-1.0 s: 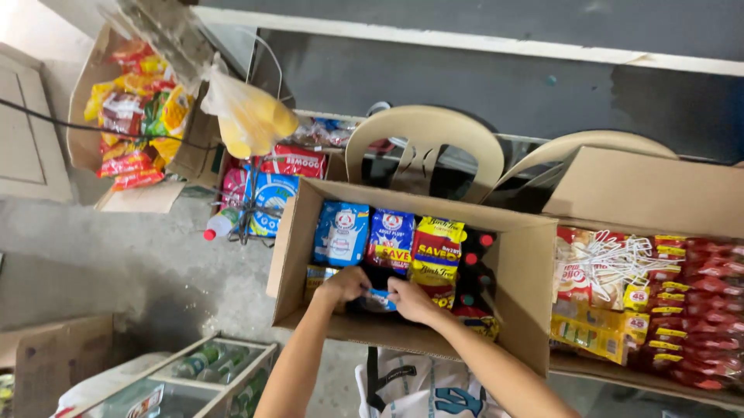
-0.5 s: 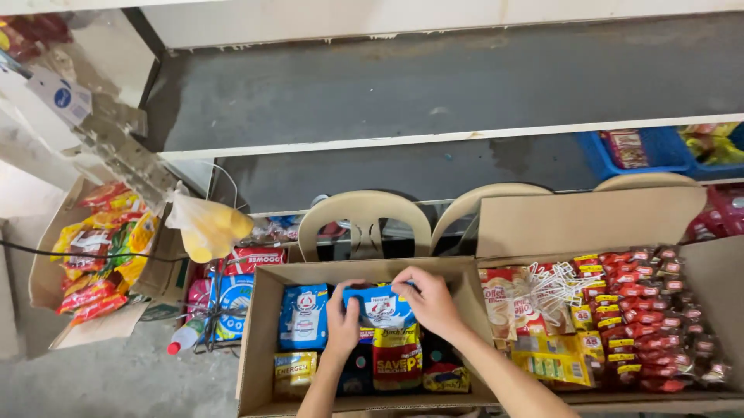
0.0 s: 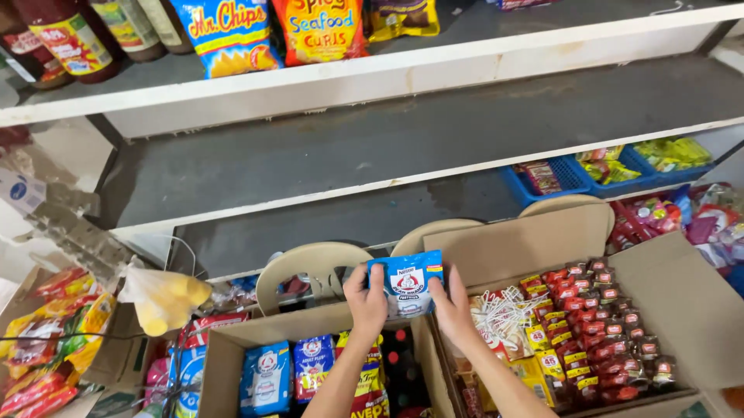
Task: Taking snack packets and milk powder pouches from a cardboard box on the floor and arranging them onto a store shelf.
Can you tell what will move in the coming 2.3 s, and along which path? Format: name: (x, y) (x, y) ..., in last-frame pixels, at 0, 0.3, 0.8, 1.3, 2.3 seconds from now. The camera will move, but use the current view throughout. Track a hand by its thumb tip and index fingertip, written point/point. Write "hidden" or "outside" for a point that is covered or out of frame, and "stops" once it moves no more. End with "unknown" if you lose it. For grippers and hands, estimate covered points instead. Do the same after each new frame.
light blue Bear Brand milk powder pouch: (407, 284) (448, 259) (506, 160) (541, 6) outside
left hand: (379, 267)/(384, 272) (424, 228)/(427, 232) (516, 198)/(463, 153) (533, 53)/(476, 20) outside
right hand: (430, 279)/(430, 260) (472, 258)/(467, 244) (544, 151)/(531, 151) (549, 68)/(580, 18) outside

